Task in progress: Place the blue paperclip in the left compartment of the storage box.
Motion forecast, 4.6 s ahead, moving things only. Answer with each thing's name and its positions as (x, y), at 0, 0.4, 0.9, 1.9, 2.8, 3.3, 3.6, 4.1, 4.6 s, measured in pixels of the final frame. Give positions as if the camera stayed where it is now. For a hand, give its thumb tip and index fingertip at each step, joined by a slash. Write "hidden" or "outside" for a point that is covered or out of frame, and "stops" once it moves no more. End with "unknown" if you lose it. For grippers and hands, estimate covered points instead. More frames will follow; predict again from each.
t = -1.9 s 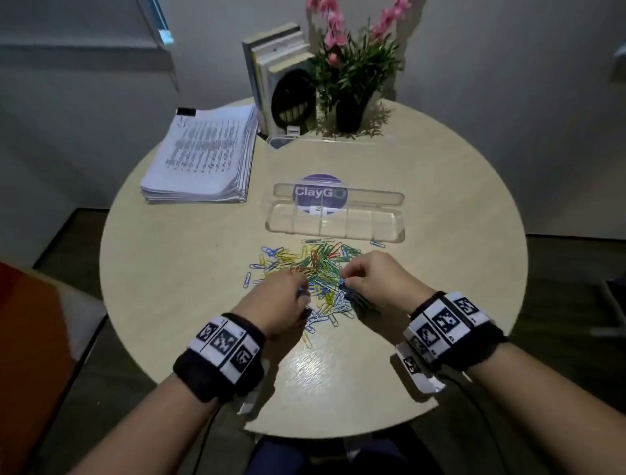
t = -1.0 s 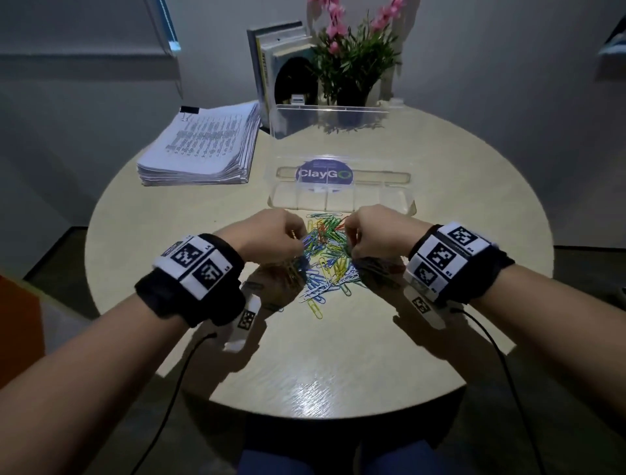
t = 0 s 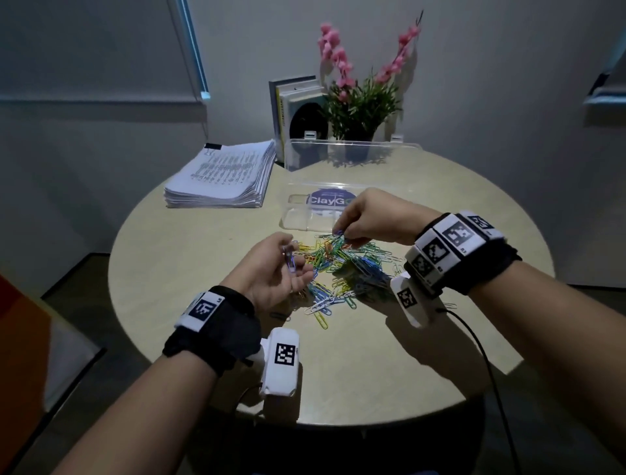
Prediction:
bunch of blue paperclips: (291, 261) (309, 260) (324, 262) (333, 247) (326, 249) (322, 250) (321, 250) (326, 249) (327, 248)
left hand: (294, 241)/(299, 250) (302, 242)/(322, 243) (327, 249)/(330, 243) (321, 226)/(345, 231) (331, 242)/(335, 230) (323, 240)/(326, 229) (322, 239)/(326, 229) (311, 226)/(336, 229) (318, 230)/(338, 232)
right hand: (350, 234)/(338, 233) (327, 236)/(317, 232) (366, 268)/(376, 261) (371, 236)/(368, 231) (392, 234)/(384, 239) (354, 244)/(362, 233) (364, 244)/(363, 239) (335, 234)/(334, 228) (394, 232)/(403, 236)

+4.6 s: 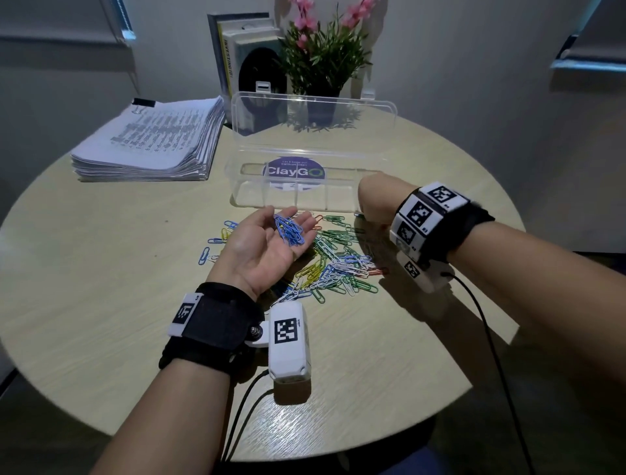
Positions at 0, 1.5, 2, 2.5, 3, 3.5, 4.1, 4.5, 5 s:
bunch of blue paperclips: (289, 230) (289, 230) (290, 231) (298, 236) (290, 243) (289, 237) (286, 233) stops
left hand: (277, 208)/(301, 211) (276, 205)/(301, 209) (277, 207)/(302, 211) (288, 208)/(313, 214) (301, 216)/(301, 219) (286, 208)/(300, 214) (276, 207)/(295, 210) stops
right hand: (366, 208)/(377, 213) (366, 257)/(355, 257) (357, 260)/(354, 253) (315, 219)/(310, 218) (315, 215)/(313, 212) (309, 210)/(306, 202) (326, 253)/(334, 245) (326, 228)/(331, 226) (331, 252)/(325, 251)

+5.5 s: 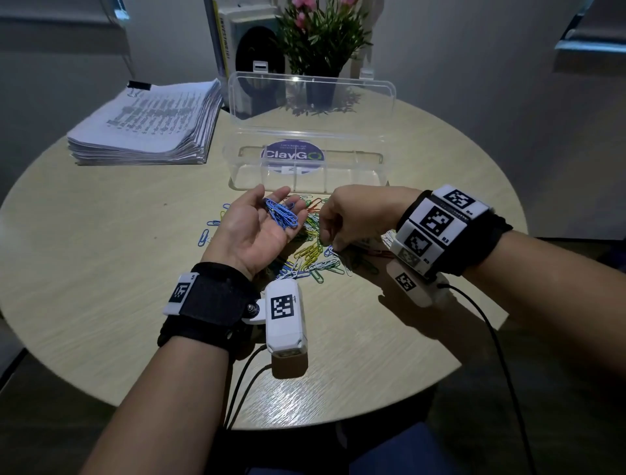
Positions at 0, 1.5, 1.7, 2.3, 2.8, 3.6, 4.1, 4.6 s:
bunch of blue paperclips: (281, 214) (229, 230) (222, 231) (216, 230) (217, 231) (222, 237) stops
left hand: (265, 187)/(292, 189) (213, 202)/(238, 202) (204, 200)/(231, 201) (196, 199)/(223, 199) (197, 199)/(225, 200) (203, 217)/(232, 207) (204, 217)/(234, 210) (201, 216)/(236, 212)
right hand: (334, 246)/(323, 242) (278, 247)/(276, 243) (293, 233)/(286, 233) (277, 244)/(271, 242) (277, 223)/(276, 221) (277, 242)/(274, 237) (285, 255)/(281, 249) (284, 265)/(292, 259)

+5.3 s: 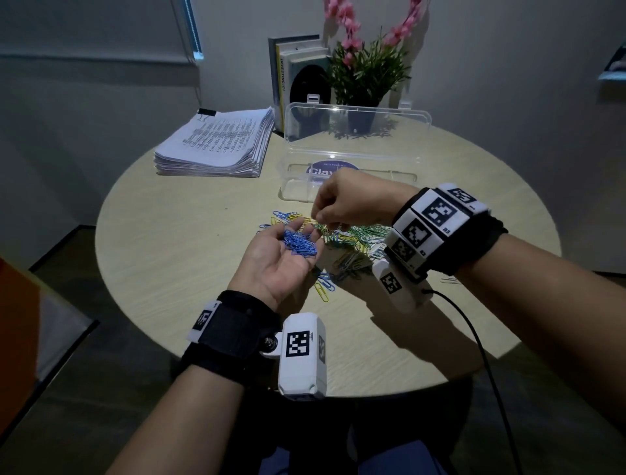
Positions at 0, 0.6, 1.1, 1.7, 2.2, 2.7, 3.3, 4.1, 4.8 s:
bunch of blue paperclips: (299, 244) (274, 240) (258, 244) (246, 244) (243, 246) (257, 245) (239, 248) (212, 254) (225, 261)
left hand: (290, 225)/(309, 217) (259, 224)/(280, 216) (245, 227)/(264, 218) (233, 227)/(253, 218) (229, 228)/(249, 219) (242, 228)/(264, 218) (233, 233)/(240, 221) (205, 233)/(211, 228) (208, 244)/(228, 232)
right hand: (316, 217)/(314, 219) (340, 240)/(339, 238) (333, 225)/(335, 230) (294, 234)/(294, 231) (296, 236)/(298, 232) (259, 213)/(259, 218) (288, 233)/(290, 229) (259, 261)/(267, 256) (264, 252)/(262, 250)

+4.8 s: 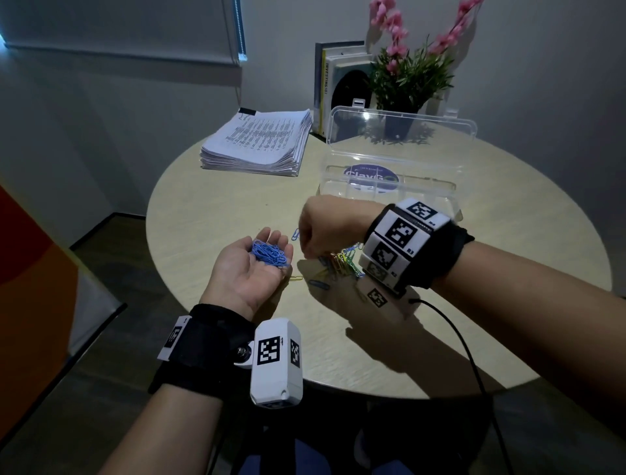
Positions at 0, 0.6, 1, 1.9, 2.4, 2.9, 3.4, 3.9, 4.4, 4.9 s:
bunch of blue paperclips: (269, 254) (275, 258) (283, 258) (300, 261) (312, 259) (340, 262) (321, 260) (323, 260) (322, 260) (307, 257)
left hand: (254, 237)/(275, 226) (260, 240)/(282, 231) (269, 240)/(291, 233) (287, 241)/(309, 234) (298, 238)/(319, 232) (325, 239)/(352, 233) (306, 240)/(332, 234) (306, 239)/(332, 233) (311, 240)/(332, 235) (294, 239)/(315, 230)
right hand: (308, 248)/(305, 246) (320, 266)/(326, 267) (334, 260)/(325, 258) (377, 266)/(368, 260) (376, 275)/(372, 275) (349, 247)/(343, 231) (367, 276)/(368, 272) (369, 280)/(375, 272) (368, 257)/(361, 254) (350, 228)/(342, 229)

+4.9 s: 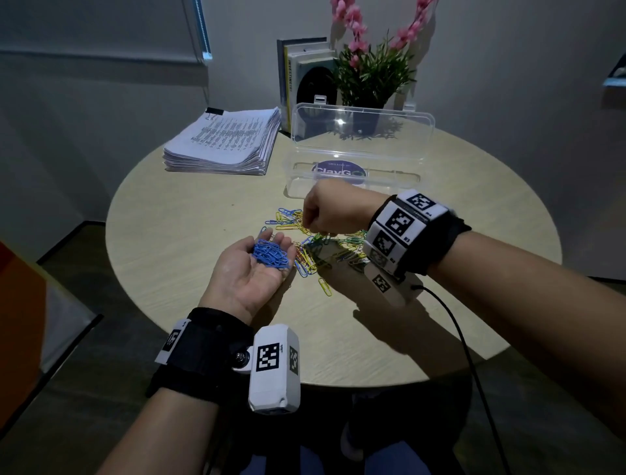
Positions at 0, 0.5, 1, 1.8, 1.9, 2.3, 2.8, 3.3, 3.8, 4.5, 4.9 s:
bunch of blue paperclips: (270, 255) (250, 246) (247, 247) (223, 247) (221, 248) (216, 250) (231, 248) (232, 249) (233, 252) (229, 251) (238, 247)
left hand: (257, 237)/(276, 228) (235, 230)/(254, 221) (232, 231)/(251, 221) (206, 229)/(228, 220) (204, 230)/(225, 220) (199, 233)/(219, 222) (214, 233)/(236, 221) (215, 234)/(235, 222) (215, 237)/(236, 225) (214, 235)/(234, 226) (221, 231)/(243, 221)
right hand: (312, 223)/(305, 226) (304, 232)/(304, 233) (313, 236)/(314, 236) (262, 220)/(252, 223) (264, 219)/(258, 223) (262, 226)/(269, 222) (235, 217)/(235, 216) (281, 232)/(287, 230) (294, 225)/(286, 228) (271, 221)/(276, 220) (255, 209)/(255, 212)

